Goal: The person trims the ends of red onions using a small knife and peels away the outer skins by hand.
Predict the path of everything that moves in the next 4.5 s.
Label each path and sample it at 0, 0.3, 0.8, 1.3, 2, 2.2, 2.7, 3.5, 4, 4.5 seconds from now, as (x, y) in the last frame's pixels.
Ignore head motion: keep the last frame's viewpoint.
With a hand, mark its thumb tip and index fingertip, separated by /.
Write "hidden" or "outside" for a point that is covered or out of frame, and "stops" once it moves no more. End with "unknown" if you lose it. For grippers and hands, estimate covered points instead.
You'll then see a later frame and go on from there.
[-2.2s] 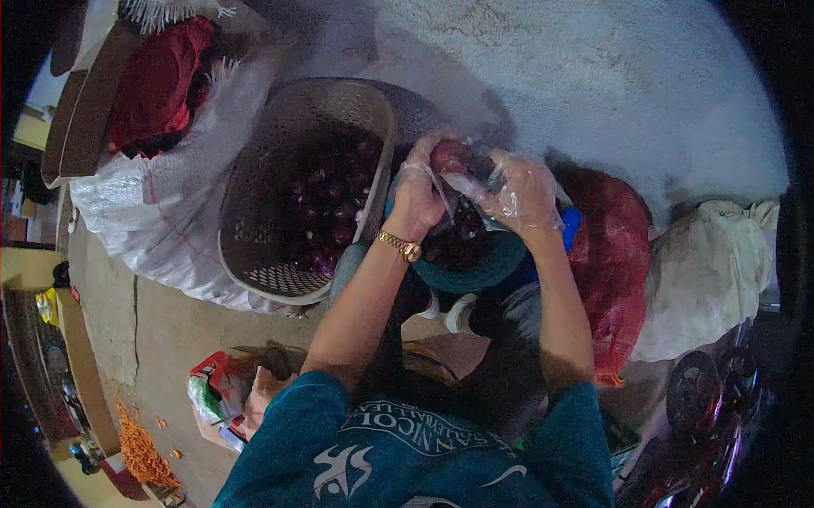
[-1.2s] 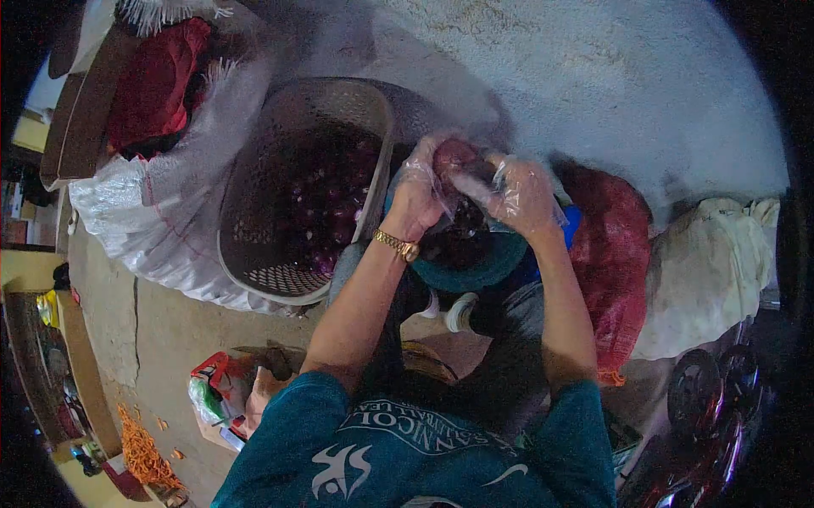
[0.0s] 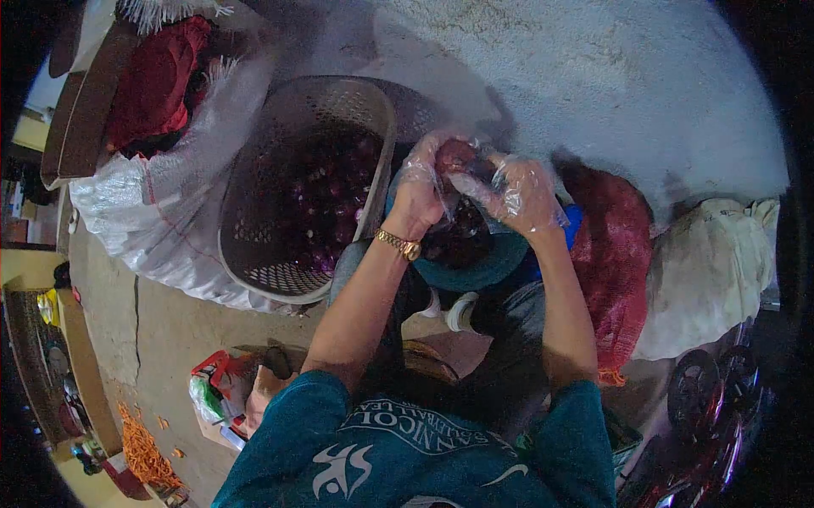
red onion: (455, 159) (459, 160) (457, 160) (458, 160) (459, 163) (457, 167) (449, 158) (461, 166) (435, 154) (447, 157)
small knife: (481, 168) (483, 169) (482, 167) (483, 169) (484, 180) (483, 191) (491, 174) (488, 178) (492, 189) (482, 165)
left hand: (441, 136)/(458, 138) (445, 137)/(462, 138) (445, 136)/(461, 139) (447, 135)/(462, 137) (450, 138)/(468, 145) (446, 139)/(461, 141) (433, 129)/(450, 135) (453, 136)/(463, 145) (422, 128)/(432, 128) (432, 130)/(453, 133)
right hand: (465, 187)/(488, 167) (465, 186)/(486, 169) (465, 195)/(492, 164) (465, 182)/(491, 164) (466, 188)/(487, 178) (465, 204)/(491, 191) (469, 199)/(499, 167) (468, 186)/(487, 177) (472, 200)/(492, 189) (465, 190)/(493, 161)

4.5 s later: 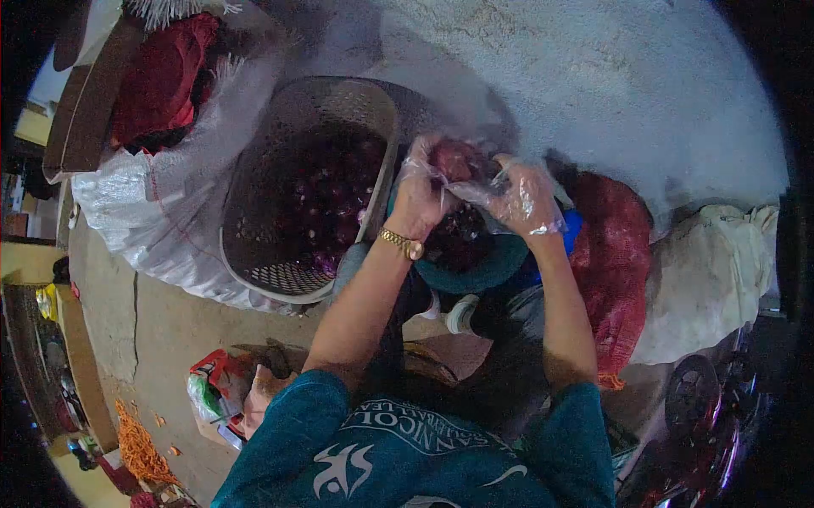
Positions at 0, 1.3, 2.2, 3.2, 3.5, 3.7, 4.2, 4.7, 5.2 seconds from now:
red onion: (452, 160) (456, 156) (430, 149) (446, 157) (437, 154) (436, 153) (435, 153) (450, 157) (451, 155)
small knife: (486, 169) (488, 169) (487, 192) (481, 191) (489, 190) (500, 183) (497, 180) (477, 160) (477, 164)
left hand: (437, 133)/(458, 137) (437, 129)/(457, 142) (405, 121)/(427, 126) (424, 128)/(454, 139) (406, 125)/(436, 128) (414, 129)/(435, 131) (415, 131)/(432, 128) (426, 130)/(449, 135) (428, 130)/(447, 132)
right hand: (469, 193)/(497, 165) (473, 181)/(491, 169) (473, 214)/(496, 191) (464, 198)/(486, 188) (477, 202)/(505, 195) (485, 192)/(506, 190) (477, 205)/(515, 194) (465, 194)/(490, 160) (459, 184)/(491, 173)

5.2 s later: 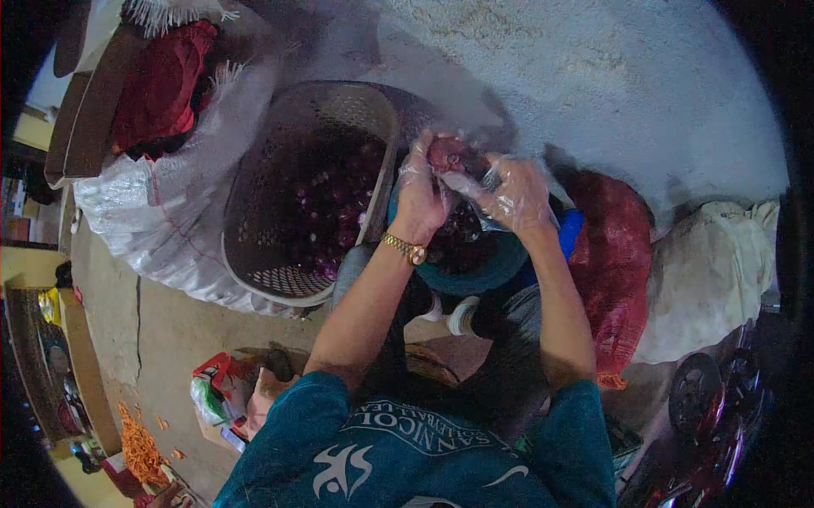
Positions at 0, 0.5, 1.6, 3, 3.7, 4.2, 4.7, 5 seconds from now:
small knife: (474, 165) (476, 168) (491, 168) (497, 185) (487, 170) (487, 189) (501, 182) (508, 179)
left hand: (426, 133)/(444, 135) (429, 133)/(447, 137) (427, 125)/(463, 138) (398, 121)/(445, 137) (434, 127)/(471, 153) (429, 127)/(468, 156) (396, 130)/(442, 137) (421, 138)/(440, 139)
right hand: (457, 186)/(489, 174) (459, 182)/(488, 173) (474, 192)/(502, 160) (483, 202)/(495, 188) (477, 183)/(499, 163) (474, 196)/(491, 187) (491, 208)/(498, 202) (496, 180)/(513, 181)

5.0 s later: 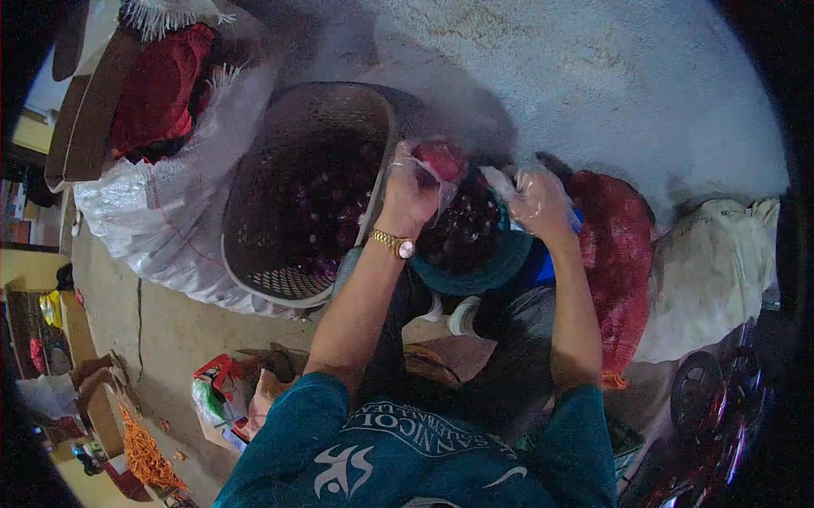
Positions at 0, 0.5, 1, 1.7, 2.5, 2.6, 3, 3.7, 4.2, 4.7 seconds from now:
red onion: (439, 161) (433, 163) (459, 164) (462, 165) (464, 168) (462, 170) (443, 162) (459, 168) (471, 158) (439, 139)
small knife: (506, 179) (498, 176) (491, 168) (491, 173) (488, 181) (487, 186) (485, 196) (494, 169) (510, 180) (505, 193)
left hand: (419, 138)/(438, 140) (411, 137)/(428, 139) (435, 135)/(460, 145) (437, 133)/(463, 148) (446, 138)/(467, 156) (439, 134)/(465, 151) (412, 123)/(443, 141) (446, 139)/(466, 150) (451, 134)/(469, 139) (407, 115)/(446, 124)
right hand: (493, 180)/(511, 181) (481, 200)/(511, 179) (472, 192)/(501, 164) (466, 192)/(497, 176) (469, 194)/(497, 190) (467, 200)/(497, 195) (469, 217)/(496, 199) (479, 184)/(503, 164) (498, 191)/(504, 173) (491, 205)/(512, 202)

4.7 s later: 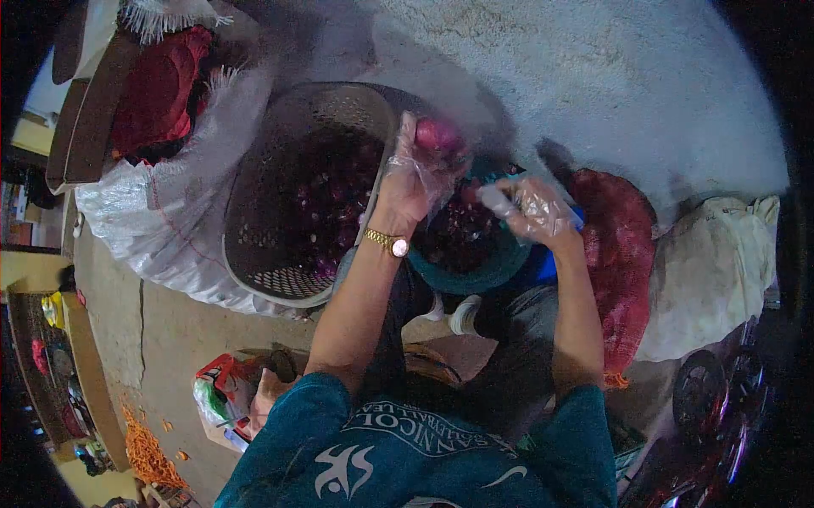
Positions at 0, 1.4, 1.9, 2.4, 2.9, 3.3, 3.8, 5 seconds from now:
red onion: (438, 138) (454, 155) (460, 161) stops
small knife: (504, 192) (496, 160) (490, 162) (485, 165) (485, 166) (487, 168) (489, 172) (489, 164)
left hand: (404, 115)/(444, 124) (428, 127)/(456, 134) (445, 139)/(463, 137) (434, 126)/(458, 140) (434, 127)/(458, 140) (437, 127)/(459, 142) (431, 128)/(456, 141) (429, 127)/(449, 151)
right hand: (490, 204)/(511, 201) (478, 182)/(506, 160) (466, 190)/(498, 163) (461, 194)/(488, 159) (463, 194)/(488, 161) (464, 190)/(491, 166) (468, 193)/(495, 173) (466, 188)/(496, 162)

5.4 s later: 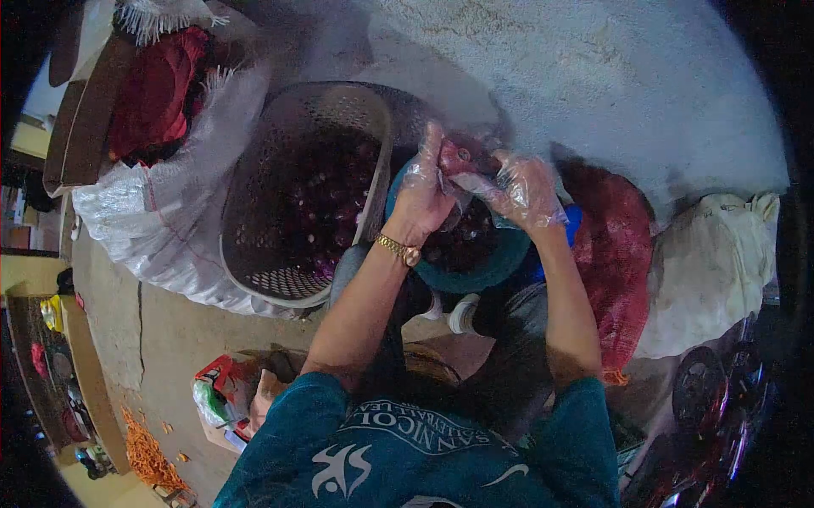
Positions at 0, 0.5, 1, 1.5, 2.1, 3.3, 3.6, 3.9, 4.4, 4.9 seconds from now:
left hand: (426, 124)/(448, 146) (426, 125)/(450, 145) (422, 124)/(449, 141) (430, 122)/(456, 139) (432, 125)/(462, 144) (436, 125)/(464, 140) (434, 127)/(460, 142) (429, 124)/(459, 142) (430, 123)/(459, 147) (434, 125)/(458, 151)

